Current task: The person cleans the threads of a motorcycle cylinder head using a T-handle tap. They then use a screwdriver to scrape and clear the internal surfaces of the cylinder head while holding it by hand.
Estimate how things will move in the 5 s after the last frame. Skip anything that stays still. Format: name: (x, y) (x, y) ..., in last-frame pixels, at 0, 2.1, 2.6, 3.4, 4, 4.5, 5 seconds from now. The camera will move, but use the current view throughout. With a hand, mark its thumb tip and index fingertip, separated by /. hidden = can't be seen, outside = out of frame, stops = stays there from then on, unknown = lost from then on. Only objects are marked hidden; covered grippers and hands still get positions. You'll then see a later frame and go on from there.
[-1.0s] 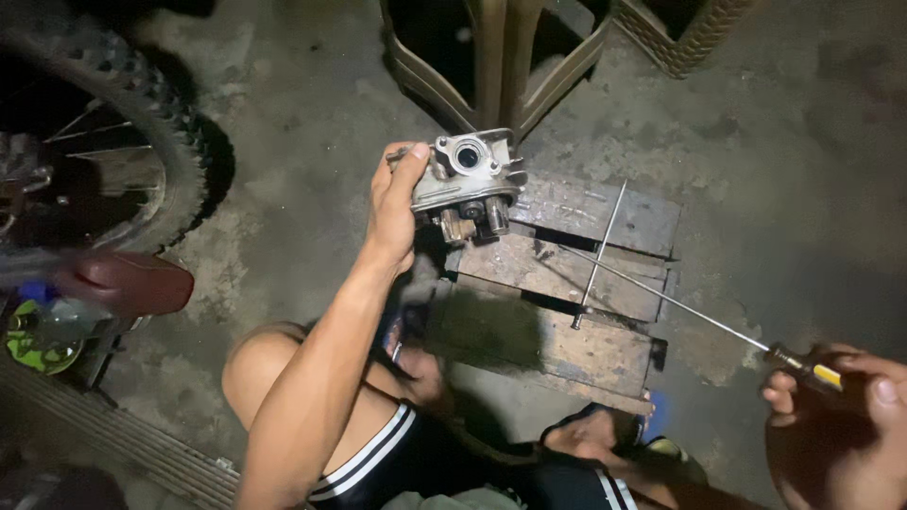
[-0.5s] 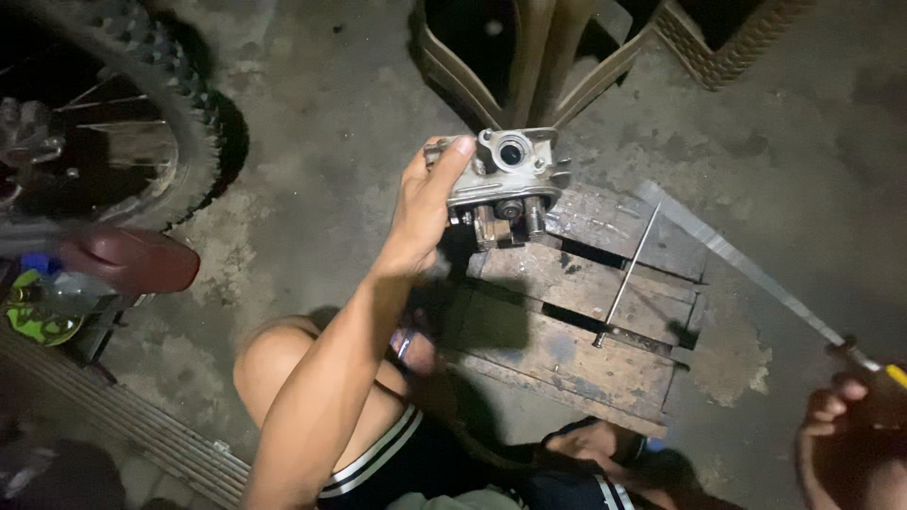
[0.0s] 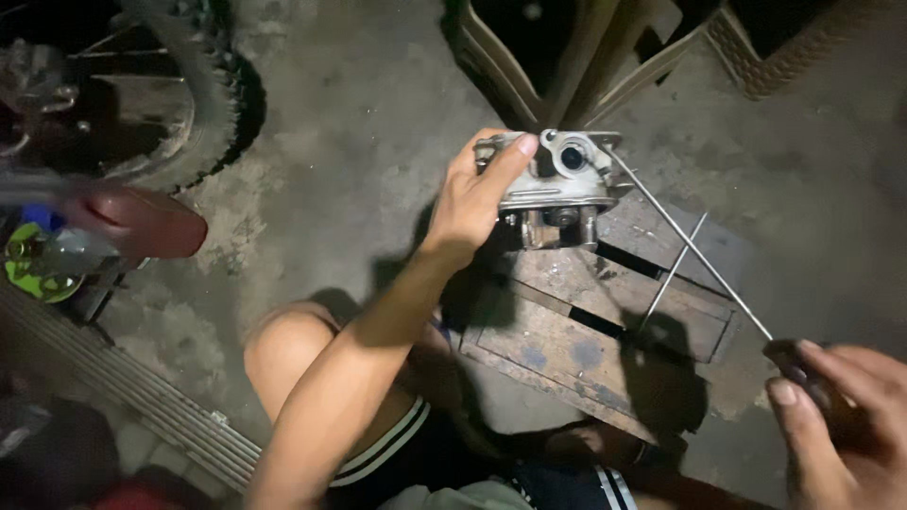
long screwdriver with black and yellow handle: (737, 300) (717, 290) (720, 300) (717, 299) (707, 299) (697, 298) (697, 257)
left hand: (527, 142)/(526, 158) (527, 159)/(520, 164) (526, 160)/(521, 165) (530, 148)/(519, 161) (528, 150)/(513, 162) (527, 152)/(515, 165) (531, 159)/(525, 166)
right hand: (789, 393)/(814, 351) (655, 478)/(752, 326) (645, 460)/(743, 351) outside/(741, 346) (715, 340)/(733, 376) (735, 310)/(765, 388) (728, 276)/(787, 353)

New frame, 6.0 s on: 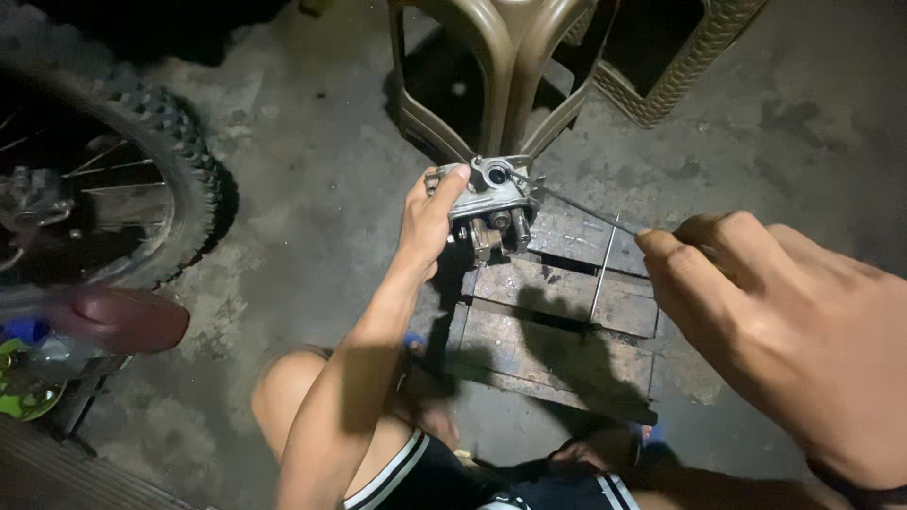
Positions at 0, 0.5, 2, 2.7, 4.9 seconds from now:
silver motorcycle cylinder head: (489, 204) (491, 207) (521, 276) (521, 276) (506, 266)
long screwdriver with black and yellow handle: (624, 228) (621, 232) (711, 357) (706, 331) (599, 368)
left hand: (462, 172)/(462, 186) (463, 178)/(454, 197) (505, 292)/(499, 252) (506, 292)/(499, 250) (478, 269)/(479, 237)
right hand: (668, 249)/(657, 246) (649, 237)/(649, 247) outside/(865, 400) (904, 357)/(847, 348) (641, 482)/(625, 458)

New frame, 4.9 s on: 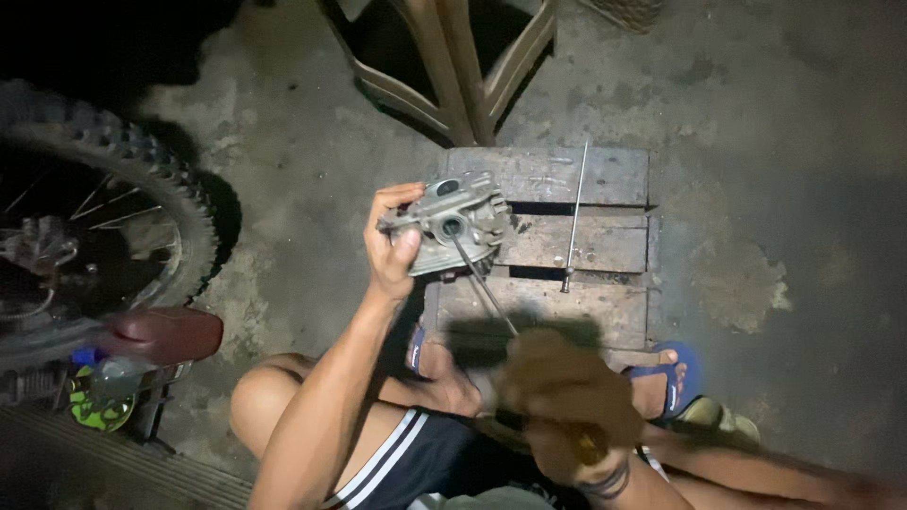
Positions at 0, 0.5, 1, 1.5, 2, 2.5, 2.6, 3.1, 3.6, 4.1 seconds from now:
long screwdriver with black and yellow handle: (505, 320) (561, 284) (548, 276) (553, 287) (512, 266) (479, 276) (472, 286) (516, 301) (474, 294) (474, 267)
left hand: (415, 233)/(420, 198) (414, 232)/(420, 200) (424, 240)/(427, 203) (438, 253)/(435, 207) (421, 235)/(426, 201) (415, 231)/(422, 199) (416, 231)/(423, 197) (414, 230)/(420, 196) (420, 231)/(420, 196) (422, 232)/(421, 196)
right hand: (549, 440)/(538, 414) (742, 313)/(695, 330) (759, 318)/(640, 343) (702, 309)/(638, 338) (612, 290)/(588, 326) (549, 307)/(559, 367) (546, 328)/(557, 363) (576, 406)/(625, 395) (505, 385)/(557, 399) (552, 333)/(584, 337)

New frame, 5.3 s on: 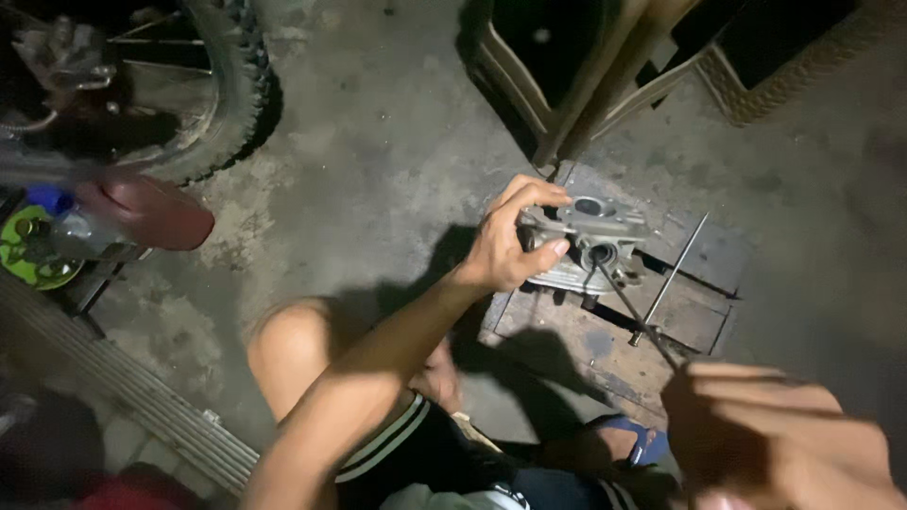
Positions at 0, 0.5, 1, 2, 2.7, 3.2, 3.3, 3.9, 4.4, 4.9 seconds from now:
silver motorcycle cylinder head: (587, 248) (591, 250) (584, 246) (594, 261) (593, 252) (595, 257) (593, 254) (600, 231) (625, 241) (624, 244)
long screwdriver with black and yellow handle: (667, 357) (649, 331) (742, 358) (818, 339) (869, 304) outside outside (707, 406) (680, 399) (641, 388)
left hand: (562, 245)/(570, 204) (565, 249)/(571, 207) (560, 241)/(565, 205) (573, 253)/(599, 223) (578, 296)/(584, 215) (568, 303)/(591, 226) (570, 294)/(585, 219) (608, 271)/(562, 213) (639, 308)/(598, 246) (635, 308)/(593, 248)
right hand: (678, 460)/(707, 500) (632, 437)/(696, 469) (852, 401)/(845, 405) outside/(889, 402) (888, 429)/outside (828, 433)/(871, 376) (827, 433)/(853, 377) (751, 500)/(737, 438) outside/(704, 429) (669, 480)/(656, 424)

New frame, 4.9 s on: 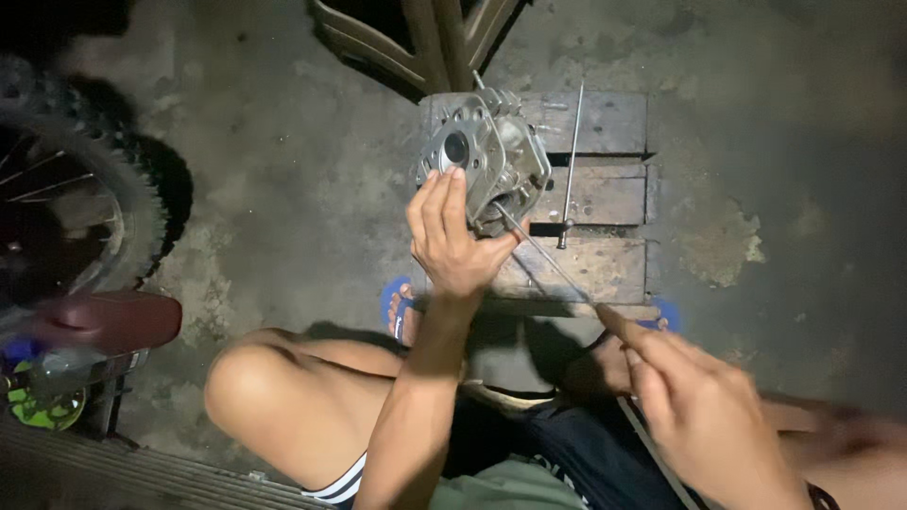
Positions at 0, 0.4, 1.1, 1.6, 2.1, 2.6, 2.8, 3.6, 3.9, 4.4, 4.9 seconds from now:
long screwdriver with black and yellow handle: (578, 289) (575, 304) (582, 299) (576, 298) (568, 309) (562, 310) (569, 316) (572, 323) (581, 312) (577, 307) (586, 293)
left hand: (529, 215)/(459, 174) (535, 219)/(459, 174) (530, 215)/(459, 174) (532, 220)/(460, 178) (530, 219)/(459, 178) (535, 219)/(464, 182) (532, 215)/(461, 179) (531, 225)/(461, 179) (531, 234)/(460, 177) (535, 221)/(464, 179) (536, 225)/(465, 180)
right hand: (635, 367)/(607, 318) (629, 362)/(594, 320) (607, 388)/(602, 320) (605, 385)/(591, 319) (593, 392)/(583, 323) (583, 409)/(575, 335) (604, 394)/(590, 322) (627, 382)/(590, 322) (615, 393)/(601, 325) (617, 370)/(594, 311) (614, 379)/(594, 307)

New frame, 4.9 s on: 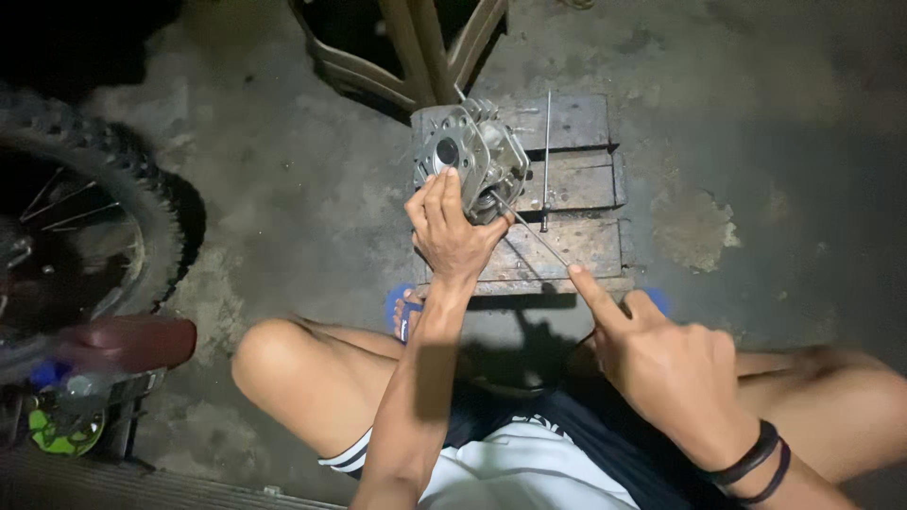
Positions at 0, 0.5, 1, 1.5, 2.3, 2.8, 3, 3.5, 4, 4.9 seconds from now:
long screwdriver with black and yellow handle: (563, 262) (556, 267) (549, 272) (548, 273) (567, 263) (568, 268) (548, 281) (545, 283) (555, 282) (563, 269)
right hand: (595, 335)/(571, 272) (599, 334)/(569, 276) (591, 337)/(563, 271) (590, 338)/(558, 278) (603, 338)/(576, 276) (611, 337)/(575, 279) (587, 346)/(566, 288) (581, 342)/(561, 289) (595, 330)/(564, 285) (595, 340)/(576, 273)

